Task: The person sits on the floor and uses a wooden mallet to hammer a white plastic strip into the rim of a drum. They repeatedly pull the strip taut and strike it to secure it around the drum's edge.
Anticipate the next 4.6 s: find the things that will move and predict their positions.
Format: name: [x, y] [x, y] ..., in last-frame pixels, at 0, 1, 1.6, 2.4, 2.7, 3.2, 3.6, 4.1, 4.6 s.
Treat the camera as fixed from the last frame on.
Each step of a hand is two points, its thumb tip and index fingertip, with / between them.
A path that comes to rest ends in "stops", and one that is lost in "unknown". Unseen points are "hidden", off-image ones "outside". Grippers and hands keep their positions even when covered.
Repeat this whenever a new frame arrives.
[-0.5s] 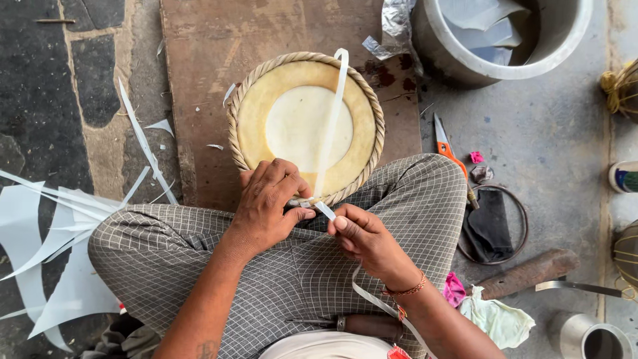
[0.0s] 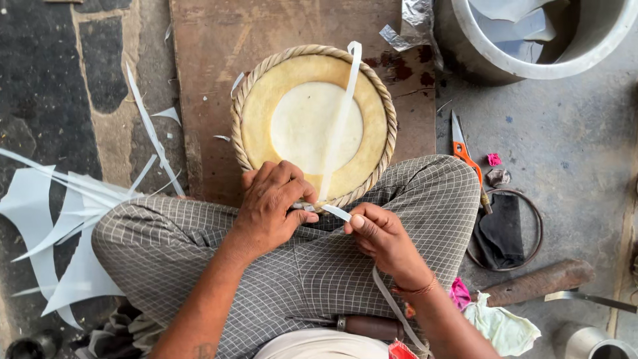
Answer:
long white plastic strip: [326, 189] [336, 197] [338, 195] [340, 195] [341, 194] [342, 190] [339, 199] [368, 221] [363, 228]
wooden-handled metal awl: [369, 327] [373, 341] [403, 201] [427, 268] [415, 277] [367, 256] [354, 258] stops
left hand: [319, 221]/[311, 200] [330, 214]/[321, 196] [338, 219]/[328, 201] [340, 219]/[332, 201] [341, 219]/[333, 202] [340, 215]/[334, 198] [346, 157]/[333, 147] [349, 204]/[357, 194] [318, 82]/[311, 83]
right hand: [352, 218]/[346, 232] [396, 358]/[381, 321] [456, 196]/[492, 160] [431, 290]/[438, 253] [410, 292]/[411, 246] [373, 270]/[374, 238] [367, 257]/[354, 229] [377, 214]/[361, 217] [369, 235]/[354, 230]

